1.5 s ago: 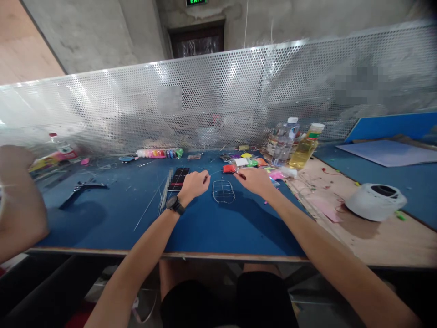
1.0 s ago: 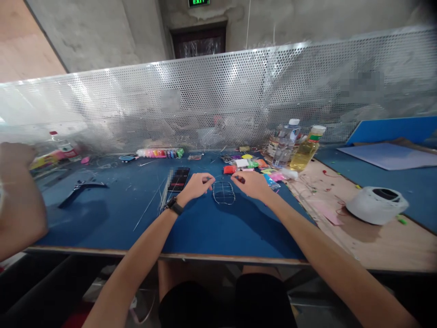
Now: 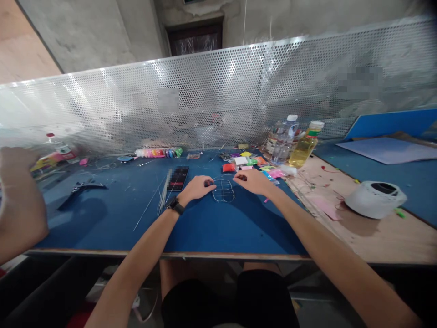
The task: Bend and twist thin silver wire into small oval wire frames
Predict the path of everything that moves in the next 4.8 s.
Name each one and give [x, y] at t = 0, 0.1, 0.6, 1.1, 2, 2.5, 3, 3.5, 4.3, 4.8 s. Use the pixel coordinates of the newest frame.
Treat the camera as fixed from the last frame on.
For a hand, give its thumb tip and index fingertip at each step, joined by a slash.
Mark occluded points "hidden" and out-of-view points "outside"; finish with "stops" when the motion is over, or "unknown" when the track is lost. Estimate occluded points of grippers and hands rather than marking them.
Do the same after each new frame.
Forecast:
oval silver wire frame: [223, 190] [223, 190] [223, 191] [222, 186] [218, 179] [219, 177] [220, 179] [223, 179] [223, 179] [228, 178]
left hand: [216, 186]/[215, 185] [216, 187]/[215, 185] [217, 185]/[211, 186] [217, 176]/[216, 173] [214, 172]/[216, 166] [215, 172]/[216, 166] [218, 179]/[218, 168] [210, 167]/[215, 169] [214, 171]/[215, 171] [217, 174]/[218, 172]
right hand: [235, 179]/[236, 180] [235, 178]/[235, 180] [233, 179]/[234, 181] [234, 178]/[232, 180] [232, 174]/[230, 179] [231, 174]/[231, 178] [231, 175]/[233, 180] [231, 177]/[233, 182] [228, 175]/[225, 180] [235, 168]/[238, 177]

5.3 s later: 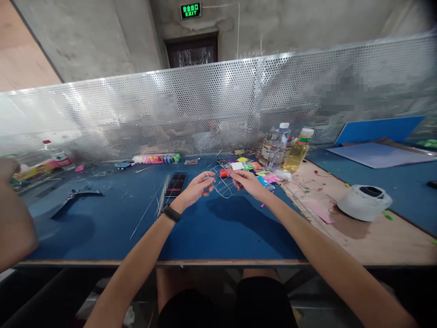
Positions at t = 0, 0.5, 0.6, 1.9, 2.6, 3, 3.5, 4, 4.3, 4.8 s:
oval silver wire frame: [224, 183] [224, 183] [224, 183] [225, 188] [225, 184] [224, 181] [229, 182] [231, 185] stops
left hand: [214, 179]/[215, 176] [215, 182]/[216, 174] [215, 182]/[216, 174] [223, 195]/[223, 192] [221, 189]/[218, 171] [220, 189]/[221, 176] [222, 191]/[218, 174] [223, 195]/[222, 176] [224, 199]/[224, 178] [223, 194]/[215, 174]
right hand: [231, 174]/[234, 182] [231, 174]/[233, 181] [231, 174]/[233, 181] [228, 180]/[223, 174] [230, 180]/[226, 167] [233, 174]/[240, 157] [234, 174]/[230, 166] [234, 172]/[228, 166] [235, 173]/[228, 168] [234, 175]/[227, 170]

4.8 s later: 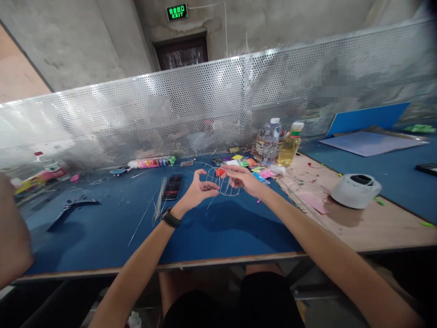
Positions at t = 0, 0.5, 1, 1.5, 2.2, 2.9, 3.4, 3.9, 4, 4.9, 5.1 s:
oval silver wire frame: [227, 184] [230, 192] [227, 189] [223, 188] [216, 184] [215, 181] [214, 180] [211, 184] [211, 186] [214, 187] [210, 188]
left hand: [218, 193]/[209, 174] [220, 200]/[215, 180] [217, 198]/[218, 185] [214, 188]/[211, 179] [207, 182]/[206, 175] [207, 180]/[206, 174] [204, 179]/[203, 173] [204, 177]/[201, 176] [206, 178]/[203, 177] [206, 177]/[211, 174] [203, 175]/[210, 175]
right hand: [227, 173]/[221, 169] [229, 174]/[219, 174] [230, 183]/[219, 175] [225, 180]/[219, 176] [225, 183]/[224, 188] [227, 173]/[224, 176] [228, 173]/[234, 183] [224, 181]/[230, 188] [222, 183]/[229, 190] [223, 178]/[233, 186] [223, 178]/[230, 187]

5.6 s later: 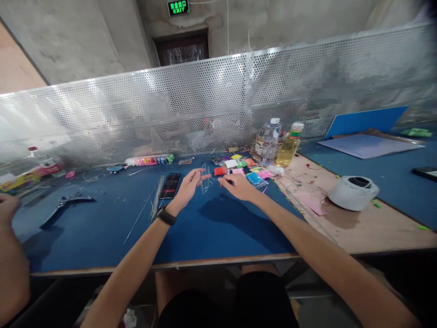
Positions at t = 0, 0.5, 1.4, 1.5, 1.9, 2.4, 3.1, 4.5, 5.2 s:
right hand: [220, 180]/[223, 188] [220, 180]/[224, 188] [219, 183]/[224, 191] [220, 182]/[224, 191] [220, 182]/[224, 191] [221, 180]/[223, 188] [222, 176]/[219, 180] [225, 178]/[226, 186] [226, 181]/[219, 183]

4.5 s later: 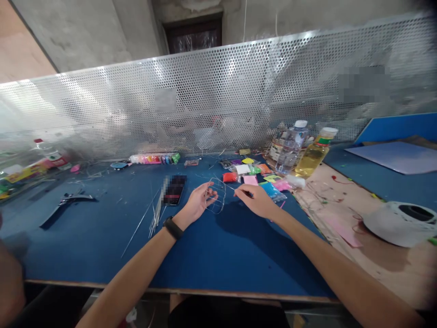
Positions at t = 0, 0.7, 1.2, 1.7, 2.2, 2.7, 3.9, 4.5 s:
oval silver wire frame: [215, 196] [213, 194] [214, 193] [222, 197] [224, 197] [223, 198] [217, 189] [215, 185]
left hand: [209, 183]/[213, 183] [206, 184]/[207, 181] [207, 186]/[206, 181] [218, 194]/[215, 182] [217, 193]/[216, 183] [216, 192]/[215, 183] [209, 183]/[212, 181] [208, 182]/[209, 188]
right hand: [236, 190]/[237, 199] [237, 194]/[229, 194] [228, 202]/[223, 201] [225, 201]/[220, 203] [228, 203]/[222, 203] [228, 200]/[220, 201] [232, 189]/[243, 200] [232, 192]/[236, 199]

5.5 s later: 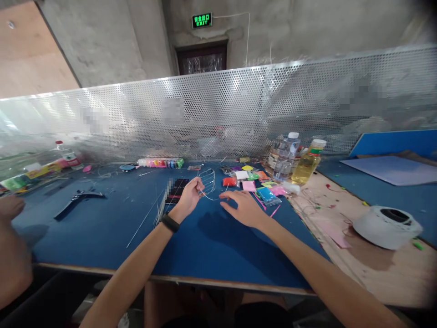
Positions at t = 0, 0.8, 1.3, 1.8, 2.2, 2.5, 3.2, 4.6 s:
oval silver wire frame: [207, 182] [216, 188] [216, 189] [216, 190] [217, 192] [217, 192] [220, 192] [223, 195]
left hand: [199, 178]/[199, 184] [203, 181]/[206, 188] [206, 185]/[207, 188] [207, 186]/[205, 192] [207, 187]/[207, 192] [207, 187]/[207, 192] [209, 188]/[208, 191] [212, 192]/[212, 196]
right hand: [223, 203]/[220, 198] [229, 190]/[229, 189] [229, 189]/[227, 187] [227, 192]/[224, 186] [229, 195]/[223, 183] [229, 193]/[224, 182] [230, 192]/[225, 184] [231, 190]/[226, 186]

